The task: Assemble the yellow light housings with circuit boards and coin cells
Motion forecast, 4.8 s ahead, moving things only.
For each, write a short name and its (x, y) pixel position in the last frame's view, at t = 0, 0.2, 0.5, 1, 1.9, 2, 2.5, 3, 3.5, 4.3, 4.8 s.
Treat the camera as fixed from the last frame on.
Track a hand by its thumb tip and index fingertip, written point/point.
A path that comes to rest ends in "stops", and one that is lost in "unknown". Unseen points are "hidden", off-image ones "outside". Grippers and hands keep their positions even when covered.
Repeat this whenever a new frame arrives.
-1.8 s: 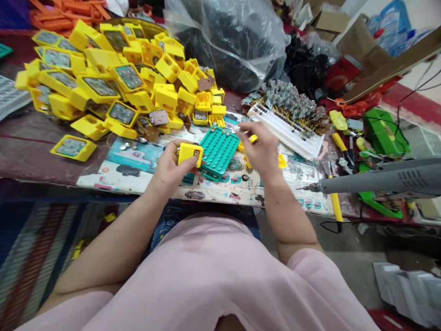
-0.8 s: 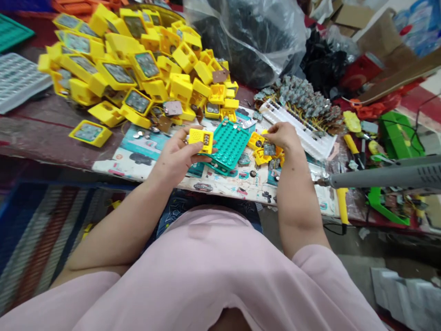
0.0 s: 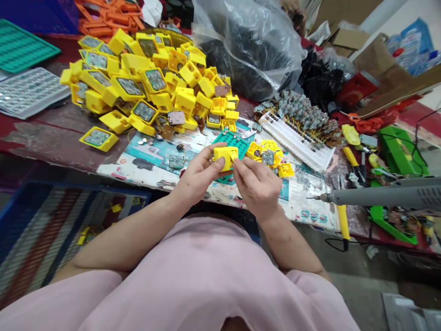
yellow plastic light housing: (225, 158) (226, 159) (227, 158) (223, 160) (228, 162) (227, 167) (226, 193) (232, 192) (235, 187) (240, 183) (236, 188)
small LED circuit board: hidden hidden hidden hidden hidden hidden (233, 167) (229, 175) (226, 173) (225, 179) (223, 180)
left hand: (231, 158)/(226, 146) (232, 160)/(227, 148) (232, 159)/(228, 146) (225, 158)/(226, 154) (228, 166)/(233, 151) (228, 179)/(236, 159) (224, 169)/(229, 158) (231, 175)/(228, 169) (227, 175)/(221, 169) (231, 184)/(227, 167) (227, 177)/(228, 173)
right hand: (236, 167)/(231, 161) (235, 170)/(230, 162) (236, 167)/(229, 160) (229, 173)/(226, 163) (228, 170)/(229, 152) (226, 176)/(231, 157) (236, 198)/(232, 193) (240, 195)/(238, 189) (242, 191)/(239, 183) (245, 191)/(239, 183) (240, 191)/(236, 183)

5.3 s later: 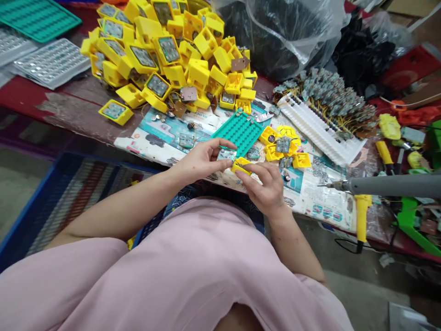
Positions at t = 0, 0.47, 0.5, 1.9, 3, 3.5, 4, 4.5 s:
yellow plastic light housing: (242, 167) (243, 167) (243, 167) (247, 185) (246, 187) (247, 187) (247, 187) (250, 184)
small LED circuit board: (227, 155) (225, 159) (225, 159) (232, 179) (234, 180) (244, 174) (246, 174) (270, 184)
left hand: (236, 167)/(236, 151) (237, 169)/(239, 149) (237, 169)/(239, 149) (237, 188)/(243, 169) (240, 189)/(251, 160) (242, 181)/(247, 161) (239, 174)/(254, 154) (248, 191)/(250, 170)
right hand: (245, 175)/(236, 173) (248, 175)/(240, 171) (248, 175)/(241, 171) (246, 197)/(258, 180) (240, 178)/(242, 166) (247, 176)/(250, 166) (249, 179)/(248, 157) (267, 185)/(269, 175)

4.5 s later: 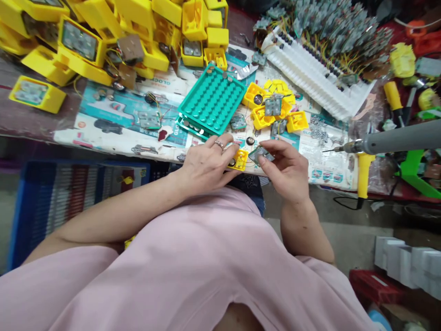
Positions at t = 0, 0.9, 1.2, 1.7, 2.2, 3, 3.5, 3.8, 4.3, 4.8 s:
yellow plastic light housing: (239, 160) (238, 159) (226, 158) (225, 156) (230, 153) stops
small LED circuit board: (260, 156) (262, 160) (246, 155) (242, 159) (247, 161) (248, 155) stops
left hand: (238, 169)/(237, 144) (226, 159)/(244, 151) (233, 171)/(212, 153) (216, 160)/(226, 141) (220, 161)/(231, 150) (223, 163)/(234, 153) stops
right hand: (257, 159)/(258, 146) (266, 171)/(259, 155) (252, 165)/(243, 150) (247, 170)/(236, 156) (250, 172)/(243, 157) (250, 164)/(247, 149) (249, 168)/(246, 154) (248, 162)/(246, 148) (250, 163)/(247, 151) (249, 158)/(255, 144)

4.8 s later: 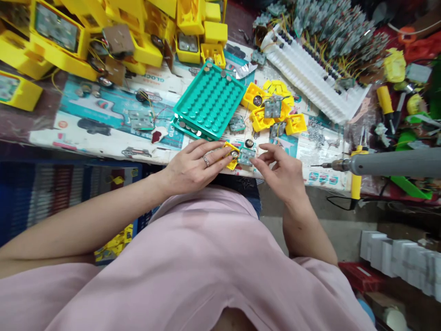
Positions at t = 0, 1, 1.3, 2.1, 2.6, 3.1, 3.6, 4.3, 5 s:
small LED circuit board: (247, 156) (231, 150) (235, 149) (229, 154) (229, 154) (231, 153) (231, 153) (233, 154) (237, 156)
left hand: (220, 167)/(233, 158) (221, 166)/(227, 162) (221, 168)/(230, 161) (214, 164)/(221, 161) (214, 164)/(219, 160) (214, 166)/(225, 160) (216, 166)/(225, 160) (217, 166)/(229, 159) (217, 166)/(230, 156)
right hand: (249, 161)/(255, 147) (227, 161)/(222, 141) (234, 160)/(227, 135) (234, 165)/(224, 157) (230, 171)/(226, 159) (231, 165)/(231, 157) (230, 164)/(227, 152) (235, 152)/(232, 156) (239, 145)/(235, 149)

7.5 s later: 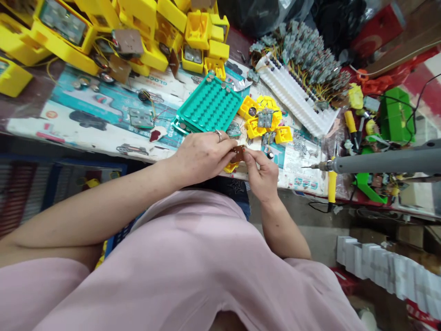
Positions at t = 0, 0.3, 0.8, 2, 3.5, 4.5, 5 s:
small LED circuit board: (238, 154) (235, 156) (226, 151) stops
gray electric screwdriver: (391, 162) (391, 162) (391, 162) (411, 118) (416, 131) hidden hidden
right hand: (246, 155)/(237, 153) (242, 157)/(235, 154) (224, 165)/(221, 157) (338, 127)/(360, 125) outside/(409, 99) unknown

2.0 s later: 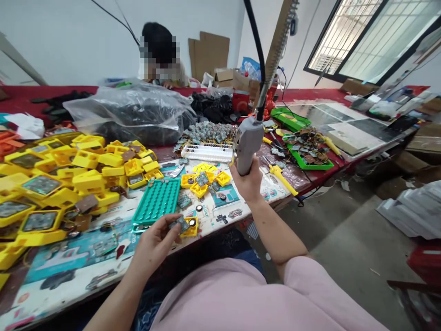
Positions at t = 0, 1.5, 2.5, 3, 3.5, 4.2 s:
gray electric screwdriver: (248, 143) (232, 159) (178, 197) (176, 201) (213, 172) (228, 174)
left hand: (184, 223)/(181, 218) (181, 225)/(185, 217) (184, 224)/(188, 218) (183, 223)/(187, 217) (179, 226)/(180, 212) (207, 213)/(205, 213)
right hand: (229, 164)/(242, 153) (250, 142)/(221, 150) (169, 187)/(170, 181) (164, 192)/(177, 196) (201, 163)/(205, 162) (216, 160)/(210, 163)

